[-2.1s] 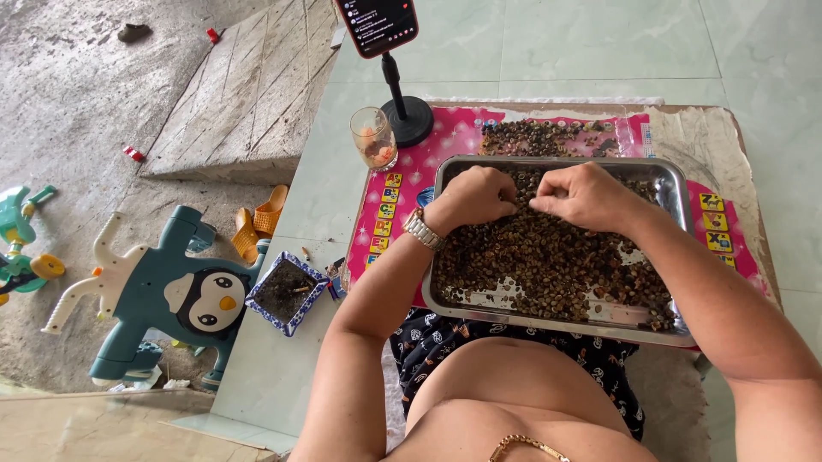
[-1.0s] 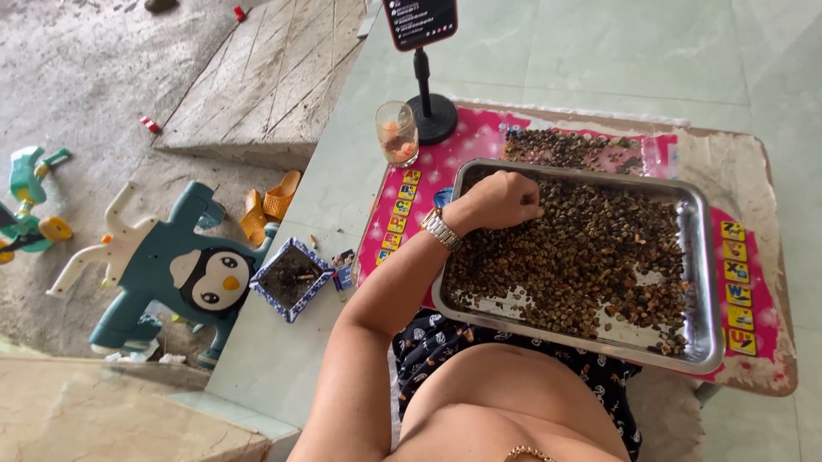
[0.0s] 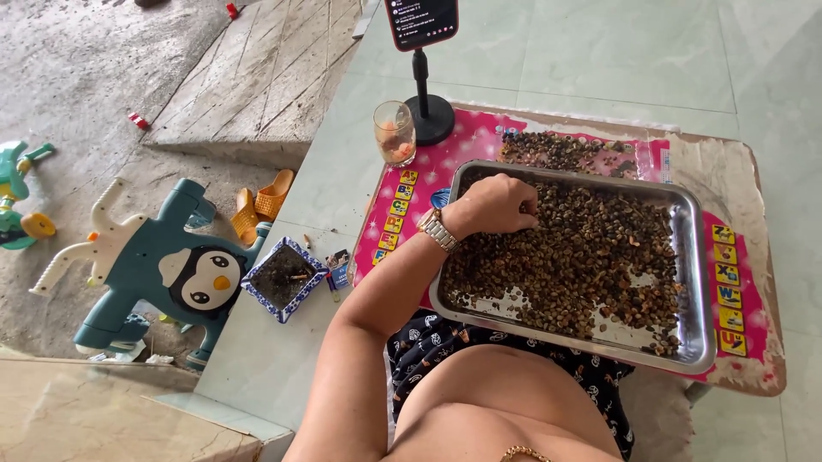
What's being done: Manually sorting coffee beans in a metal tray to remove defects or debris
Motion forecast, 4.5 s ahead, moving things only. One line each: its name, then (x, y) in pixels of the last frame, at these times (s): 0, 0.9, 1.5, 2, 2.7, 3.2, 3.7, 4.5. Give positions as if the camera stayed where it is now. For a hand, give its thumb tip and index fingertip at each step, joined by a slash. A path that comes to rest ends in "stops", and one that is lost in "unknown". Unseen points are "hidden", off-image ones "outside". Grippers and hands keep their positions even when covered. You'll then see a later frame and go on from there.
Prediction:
left hand: (534, 221)/(524, 216) (535, 188)/(533, 196) (525, 230)/(519, 229) (545, 204)/(529, 212) (529, 239)/(517, 239) (541, 198)/(537, 204) (525, 230)/(517, 232) (533, 227)/(531, 221)

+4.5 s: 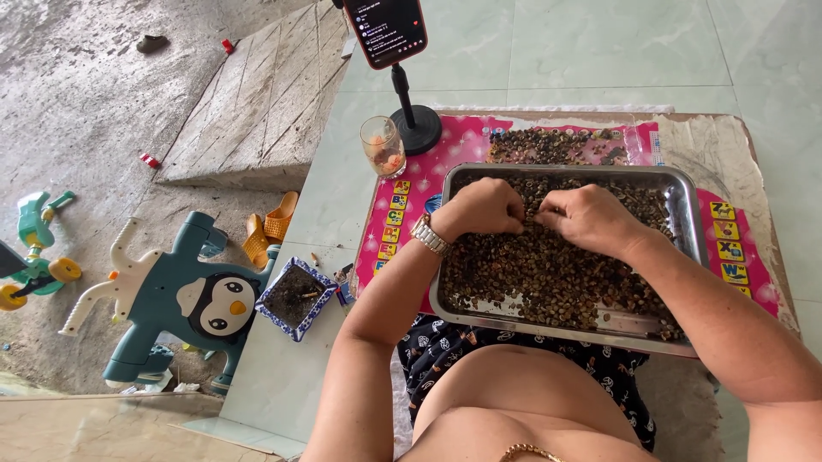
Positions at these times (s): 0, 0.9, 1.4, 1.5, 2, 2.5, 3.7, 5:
left hand: (523, 224)/(521, 218) (518, 214)/(513, 206) (512, 214)/(506, 214) (516, 208)/(513, 209) (526, 204)/(526, 206) (522, 233)/(506, 235) (524, 234)/(506, 237) (524, 205)/(522, 202)
right hand: (538, 220)/(545, 218) (541, 215)/(560, 217) (544, 216)/(554, 215) (544, 216)/(552, 216) (545, 204)/(547, 213) (543, 241)/(541, 240) (537, 217)/(546, 221) (538, 240)/(539, 244)

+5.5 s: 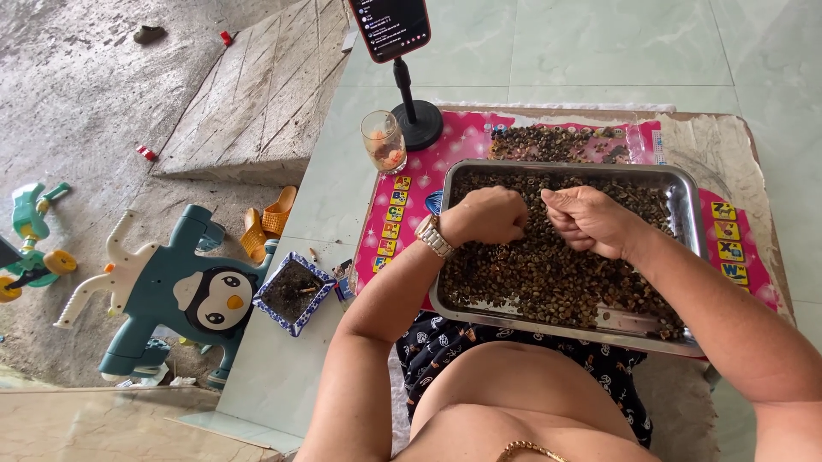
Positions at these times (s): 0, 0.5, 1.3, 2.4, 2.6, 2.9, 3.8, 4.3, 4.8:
left hand: (519, 233)/(507, 234) (520, 214)/(499, 218) (530, 192)/(511, 201) (530, 207)/(532, 208) (530, 206)/(528, 210) (528, 191)/(518, 207) (510, 197)/(516, 195) (516, 178)/(517, 183) (535, 116)/(521, 88)
right hand: (543, 188)/(571, 219) (542, 242)/(543, 241) (537, 238)/(540, 240) (537, 240)/(535, 235) (538, 242)/(538, 241) (552, 219)/(546, 220) (550, 190)/(544, 183) (545, 197)/(548, 199) (565, 99)/(566, 127)

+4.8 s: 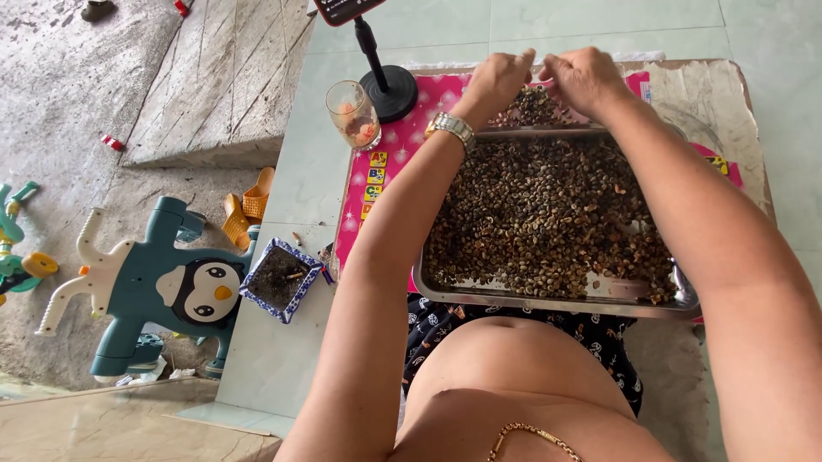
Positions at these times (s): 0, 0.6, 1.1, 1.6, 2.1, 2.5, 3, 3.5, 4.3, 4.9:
left hand: (514, 74)/(497, 43) (470, 230)/(471, 213) (486, 160)/(496, 151) (489, 174)/(484, 166) (494, 147)/(493, 149) (478, 156)/(480, 150) (480, 164)/(479, 159) (485, 145)/(495, 146) (490, 179)/(490, 180) (513, 68)/(506, 89)
right hand: (544, 51)/(548, 84) (580, 231)/(576, 191) (551, 164)/(544, 152) (505, 173)/(512, 165) (524, 159)/(522, 158) (509, 158)/(504, 158) (521, 172)/(517, 167) (513, 153)/(525, 167) (516, 173)/(522, 177) (563, 63)/(558, 74)

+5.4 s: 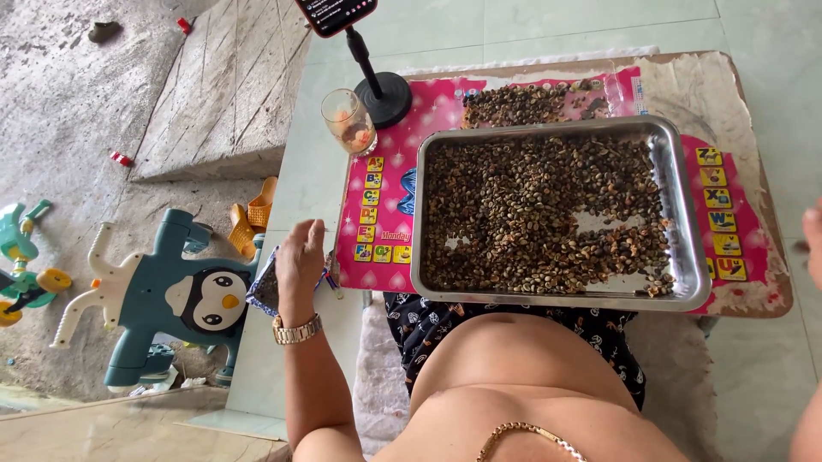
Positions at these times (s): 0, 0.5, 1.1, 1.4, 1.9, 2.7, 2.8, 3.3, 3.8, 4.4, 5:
small pink alphabet table: (548, 184) (543, 193) (538, 198) (538, 198) (537, 189) stops
left hand: (320, 221)/(316, 221) (337, 240)/(346, 240) (332, 245)/(340, 245) (331, 248)/(338, 251) (456, 192)/(462, 177) (493, 180)/(483, 178) (492, 178)/(483, 180) (493, 155)/(507, 147) (494, 189)/(495, 188) (478, 169)/(483, 167) (486, 179)/(486, 176)
right hand: (810, 215)/(807, 207) (773, 240)/(762, 238) (770, 250)/(762, 249) (771, 256)/(760, 252) (597, 175)/(586, 158) (546, 157)/(550, 152) (544, 162)/(553, 153) (546, 160)/(543, 162) (544, 154)/(542, 149) (563, 141)/(554, 141) (536, 187)/(530, 183)

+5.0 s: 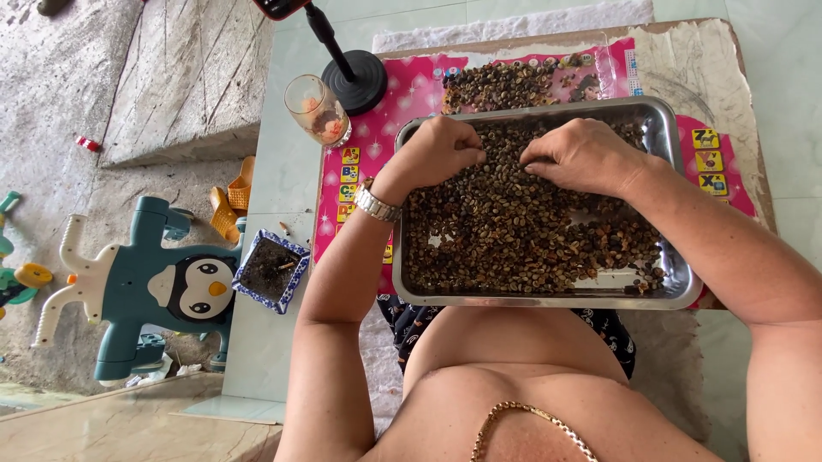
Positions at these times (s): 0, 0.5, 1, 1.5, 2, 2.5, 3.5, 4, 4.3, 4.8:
left hand: (477, 162)/(477, 158) (478, 167)/(478, 160) (477, 136)/(485, 136) (489, 178)/(488, 175) (502, 185)/(501, 182) (493, 192)/(497, 176) (487, 215)/(489, 207) (493, 176)/(486, 176) (493, 200)/(501, 184) (499, 173)/(498, 165)
right hand: (531, 168)/(524, 164) (537, 128)/(534, 133) (531, 193)/(544, 167) (528, 192)/(533, 184) (544, 143)/(568, 168) (529, 180)/(526, 159) (538, 196)/(528, 187) (535, 184)/(538, 178) (531, 201)/(522, 175) (529, 190)/(539, 185)

